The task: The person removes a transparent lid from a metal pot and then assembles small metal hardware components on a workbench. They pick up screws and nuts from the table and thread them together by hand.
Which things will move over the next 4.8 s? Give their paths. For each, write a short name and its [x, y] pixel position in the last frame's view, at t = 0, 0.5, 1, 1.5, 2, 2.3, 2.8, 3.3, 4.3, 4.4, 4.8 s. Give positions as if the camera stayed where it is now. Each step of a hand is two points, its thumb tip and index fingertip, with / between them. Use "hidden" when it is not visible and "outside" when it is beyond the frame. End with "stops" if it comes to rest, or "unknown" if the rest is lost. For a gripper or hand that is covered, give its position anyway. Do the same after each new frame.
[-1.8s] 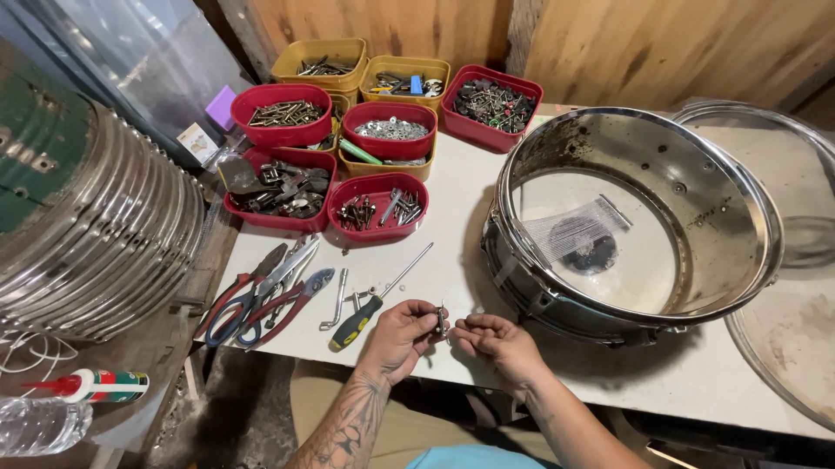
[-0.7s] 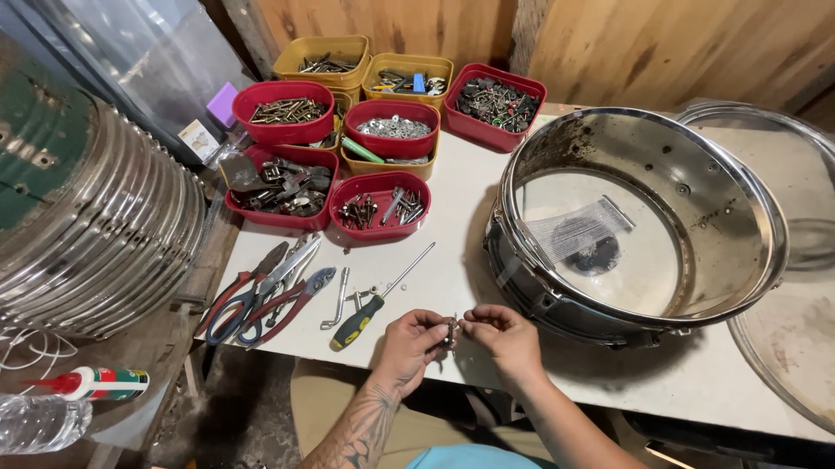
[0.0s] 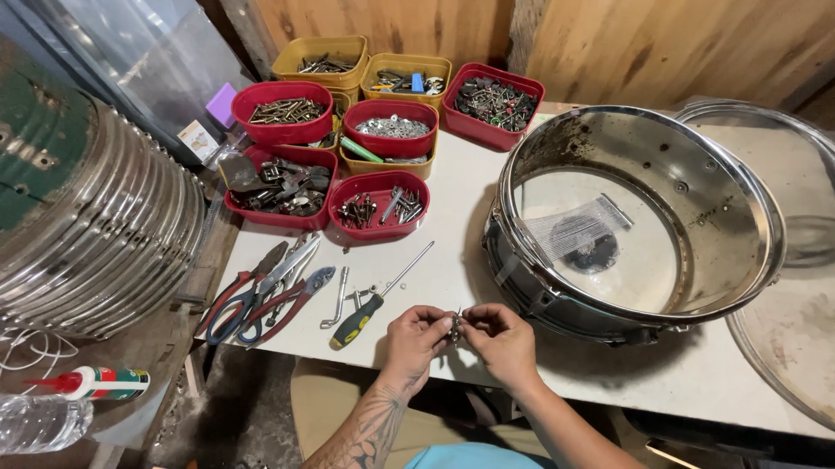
small chrome bracket with screws: [455, 327] [453, 316] [445, 303] stops
left hand: [450, 321]/[443, 315] [452, 308]/[442, 302] [438, 294]/[430, 291] [441, 292]/[432, 289] [442, 292]/[432, 291] [442, 292]/[432, 291] [441, 293]/[432, 293] [441, 297]/[431, 293] [443, 297]/[435, 298] stops
right hand: [461, 326]/[470, 315] [467, 312]/[474, 292] [451, 293]/[466, 279] [451, 300]/[468, 282] [455, 300]/[470, 282] [453, 300]/[471, 283] [453, 300]/[471, 284] [451, 302]/[469, 285] [454, 302]/[466, 291] stops

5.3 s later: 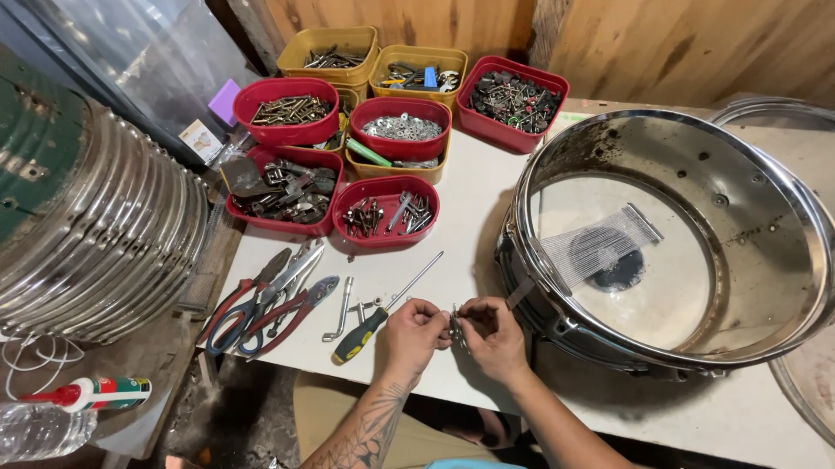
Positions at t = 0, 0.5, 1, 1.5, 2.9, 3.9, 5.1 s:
left hand: [449, 314]/[443, 318] [445, 318]/[433, 310] [447, 321]/[433, 308] [449, 313]/[440, 311] [447, 312]/[443, 313] [468, 322]/[457, 317] [462, 324]/[454, 316]
right hand: [459, 323]/[471, 309] [461, 319]/[475, 307] [460, 316]/[477, 298] [463, 318]/[473, 300] [460, 317]/[475, 296] [469, 307]/[475, 297] [469, 314]/[480, 296]

